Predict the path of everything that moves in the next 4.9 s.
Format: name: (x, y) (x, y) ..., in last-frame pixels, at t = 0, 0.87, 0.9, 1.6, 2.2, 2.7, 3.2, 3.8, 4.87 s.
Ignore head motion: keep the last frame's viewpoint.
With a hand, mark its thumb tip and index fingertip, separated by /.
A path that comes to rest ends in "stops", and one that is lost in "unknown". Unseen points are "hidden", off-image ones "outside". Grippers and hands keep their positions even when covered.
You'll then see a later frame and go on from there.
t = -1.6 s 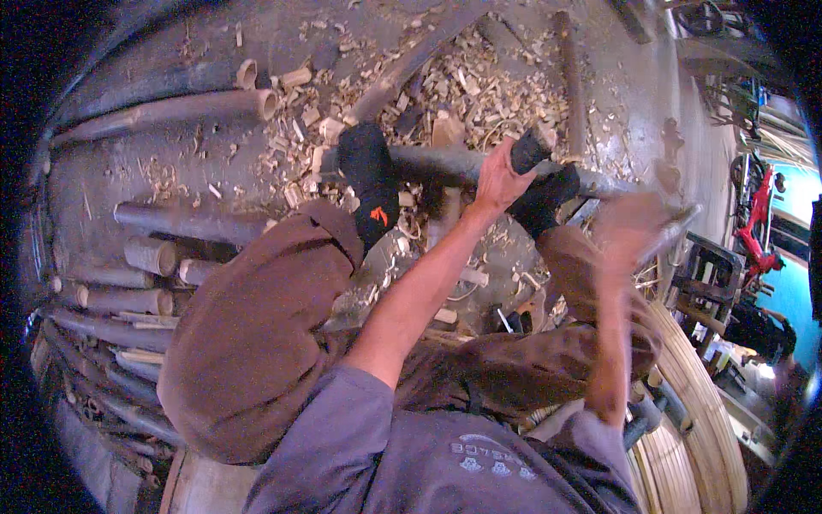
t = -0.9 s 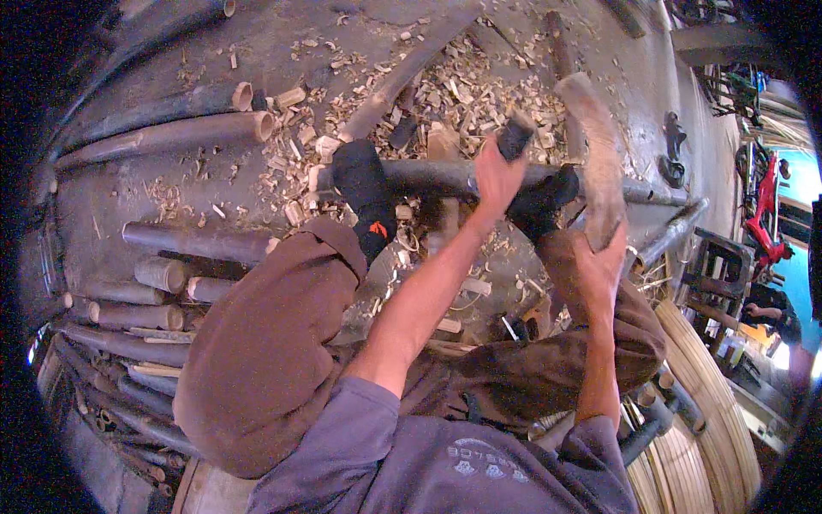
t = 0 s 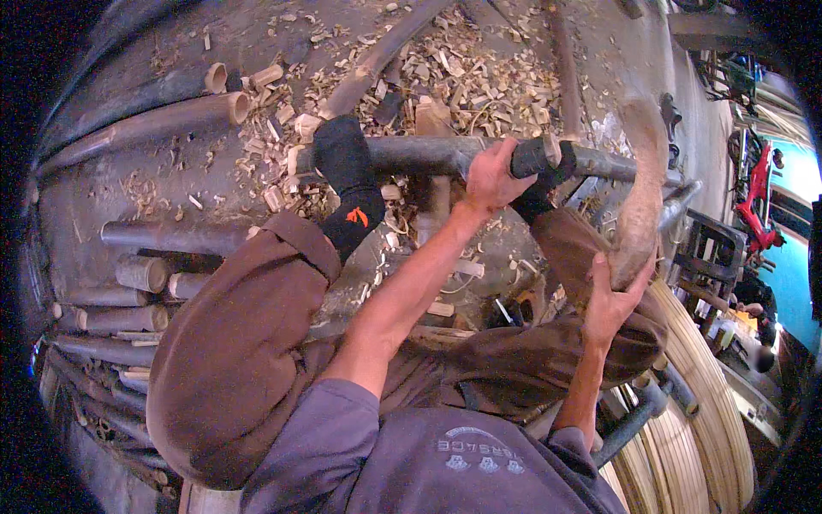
curved knife with black-wrapped handle: (511, 163) (503, 134) (502, 134) (501, 133) (493, 134) (485, 106) (480, 107) (534, 170) (514, 157)
wooden club mallet: (642, 199) (589, 113) (561, 110) (697, 91) (784, 162) (622, 162) (606, 200) stops
left hand: (533, 176)/(522, 147) (518, 136)/(504, 113) (518, 136)/(503, 111) (516, 138)/(501, 120) (507, 139)/(493, 121) (503, 108)/(480, 97) (493, 113)/(473, 100) (547, 187)/(548, 150) (529, 169)/(521, 137)
right hand: (601, 255)/(651, 242) (610, 161)/(635, 140) (575, 165)/(598, 139) (695, 126)/(726, 114) (723, 138)/(760, 135) (603, 233)/(629, 210) (578, 254)/(602, 233) (581, 257)/(606, 243) (576, 256)/(611, 242)

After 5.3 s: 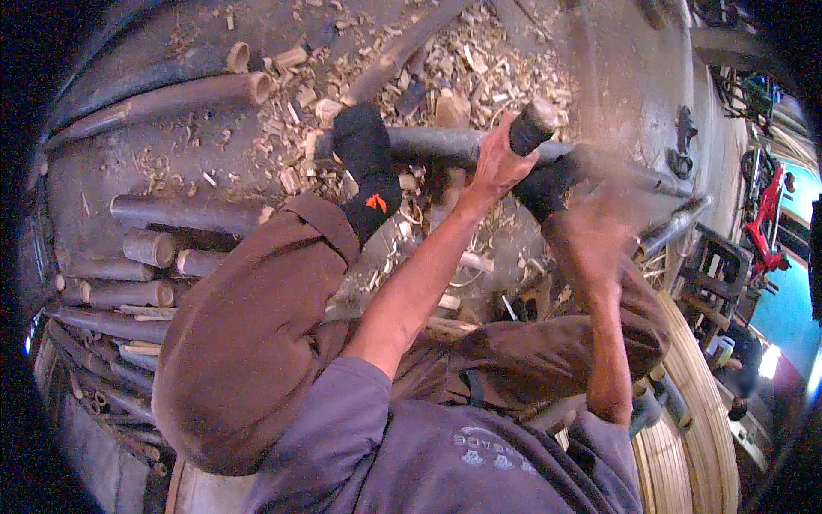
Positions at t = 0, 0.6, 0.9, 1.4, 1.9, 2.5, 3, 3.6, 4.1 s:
curved knife with black-wrapped handle: (516, 144) (503, 138) (512, 157) (525, 166) (526, 162) (520, 145) (507, 127) (494, 105) (526, 164)
wooden club mallet: (610, 173) (592, 133) (644, 216) (641, 211) (640, 208) (577, 150) (571, 113) (624, 107) (645, 216)
left hand: (531, 153)/(509, 115) (524, 141)/(506, 117) (531, 159)/(525, 144) (535, 182)/(538, 156) (536, 174)/(535, 147) (534, 158)/(521, 129) (519, 133)/(505, 109) (511, 115)/(488, 103) (548, 180)/(538, 151)
right hand: (646, 225)/(668, 203) (585, 205)/(619, 173) (610, 264)/(636, 248) (609, 252)/(630, 242) (607, 253)/(636, 243) (584, 211)/(617, 189) (587, 168)/(617, 142) (610, 173)/(628, 147) (619, 264)/(640, 250)

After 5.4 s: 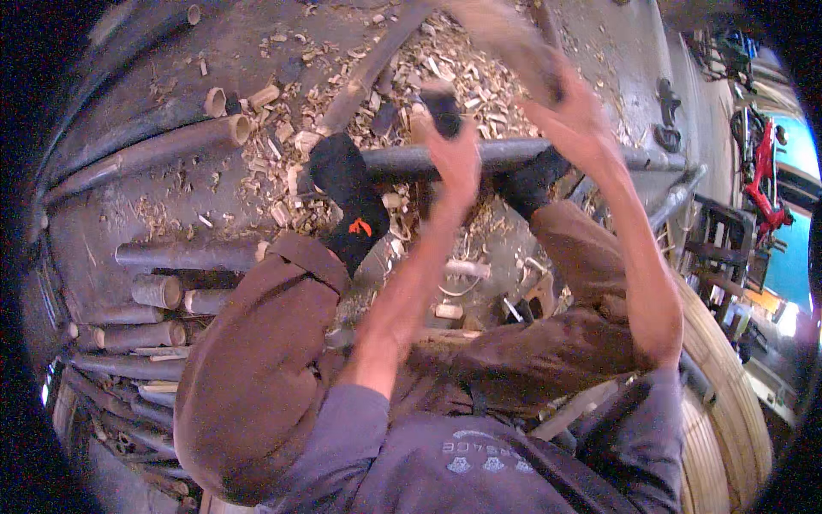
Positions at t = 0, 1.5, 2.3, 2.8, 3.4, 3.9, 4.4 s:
dark bamboo pole with cut holes: (511, 154) (511, 154) (511, 154) (541, 148) (523, 153) (522, 152) (527, 158)
curved knife with black-wrapped handle: (448, 128) (445, 111) (568, 174) (573, 238) (417, 220) (412, 213) (403, 197)
wooden club mallet: (511, 39) (491, 41) (522, 252) stops
left hand: (479, 120)/(469, 119) (477, 119)/(462, 119) (550, 182)/(592, 170) (424, 159)/(410, 125) (394, 184)/(401, 139) (399, 185)/(401, 138) (390, 184)/(391, 146)
right hand: (524, 102)/(549, 58) (531, 101)/(543, 74) (561, 225)/(584, 203) (567, 232)/(560, 216) (450, 191)/(427, 188) (442, 186)/(422, 182) (430, 176)/(415, 172)

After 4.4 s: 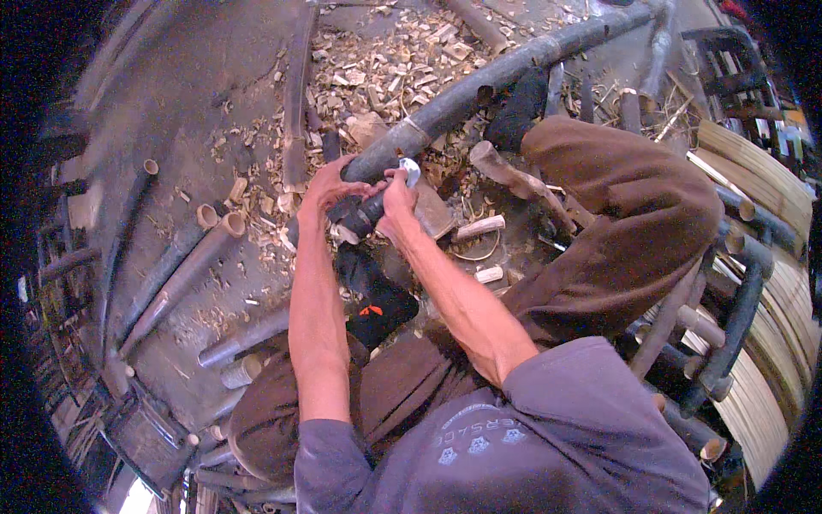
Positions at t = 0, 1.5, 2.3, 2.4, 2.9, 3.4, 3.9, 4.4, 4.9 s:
curved knife with black-wrapped handle: (381, 199) (424, 177) (413, 189) (418, 189) (422, 203) (407, 202) (389, 201) (430, 179) (415, 180)
left hand: (363, 196)/(351, 165) (374, 191)/(360, 161) (371, 198)/(356, 164) (375, 196)/(360, 166) (378, 193)/(354, 160) (374, 193)/(354, 161) (380, 185)/(358, 156) (376, 193)/(354, 162) (373, 195)/(357, 164)
right hand: (392, 168)/(379, 173) (401, 171)/(414, 165) (393, 158)/(406, 169) (398, 158)/(410, 169) (417, 163)/(414, 179) (407, 163)/(400, 179) (398, 156)/(398, 167) (403, 158)/(421, 170) (395, 157)/(410, 167)

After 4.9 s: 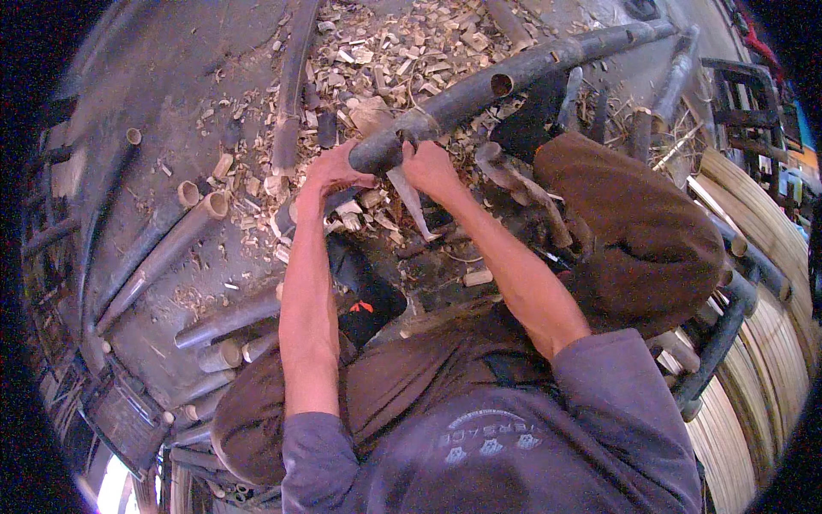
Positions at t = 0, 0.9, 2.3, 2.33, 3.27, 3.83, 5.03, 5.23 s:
dark bamboo pole with cut holes: (478, 90) (478, 92) (284, 168) (277, 178) (391, 139) (253, 219) (169, 283) (169, 283)
curved knife with black-wrapped handle: (421, 173) (425, 167) (457, 203) stops
left hand: (373, 182)/(358, 145) (375, 183)/(360, 147) (151, 335)/(129, 361) (157, 332)/(136, 365) (229, 248)/(251, 192) (200, 272)/(210, 243) (302, 278)/(286, 275) (295, 279)/(280, 277)
right hand: (403, 145)/(416, 157) (408, 152)/(416, 155) (513, 48)/(485, 41) (513, 49)/(481, 45) (312, 208)/(316, 199) (580, 58)/(582, 46) (367, 173)/(368, 169) (403, 174)/(403, 173)

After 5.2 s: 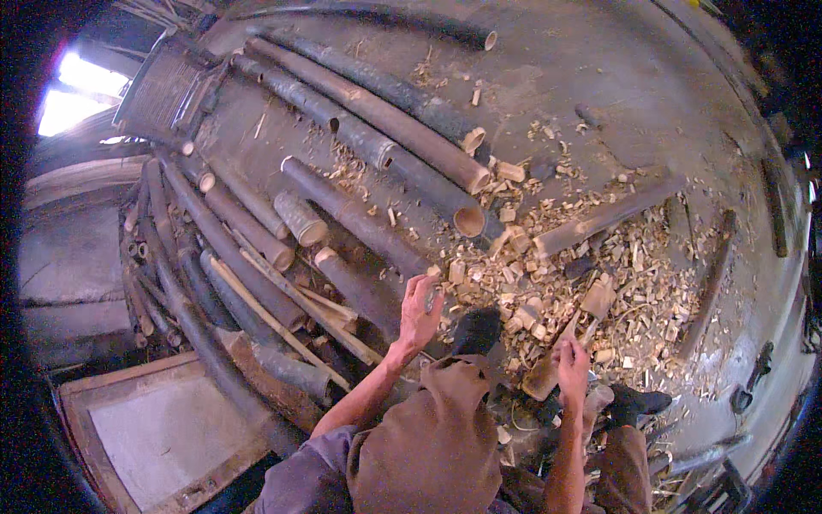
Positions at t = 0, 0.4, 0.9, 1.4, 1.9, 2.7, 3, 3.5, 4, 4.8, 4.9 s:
mottled dark green bamboo pole: (379, 80) (379, 80) (374, 82) (432, 122) (452, 168) (459, 254) (478, 262) (465, 243) (447, 234) (483, 290) (483, 290)
left hand: (441, 294)/(437, 279) (477, 226)/(473, 206) (467, 141)/(468, 125) (574, 248)/(589, 219) (473, 208)/(474, 209) (439, 236)/(454, 237) (442, 242)/(447, 249) (533, 316)/(561, 283) (525, 304)/(550, 276) (514, 207)/(541, 163) (559, 174)/(592, 128)
right hand: (564, 343)/(560, 338) (546, 348)/(546, 341) (533, 326)/(531, 319) (583, 237)/(583, 221) (654, 376)/(651, 365) (639, 375)/(632, 369) (628, 361)/(619, 356) (608, 341)/(621, 337) (557, 372)/(579, 365) (530, 348)/(547, 341) (533, 341)/(540, 337)

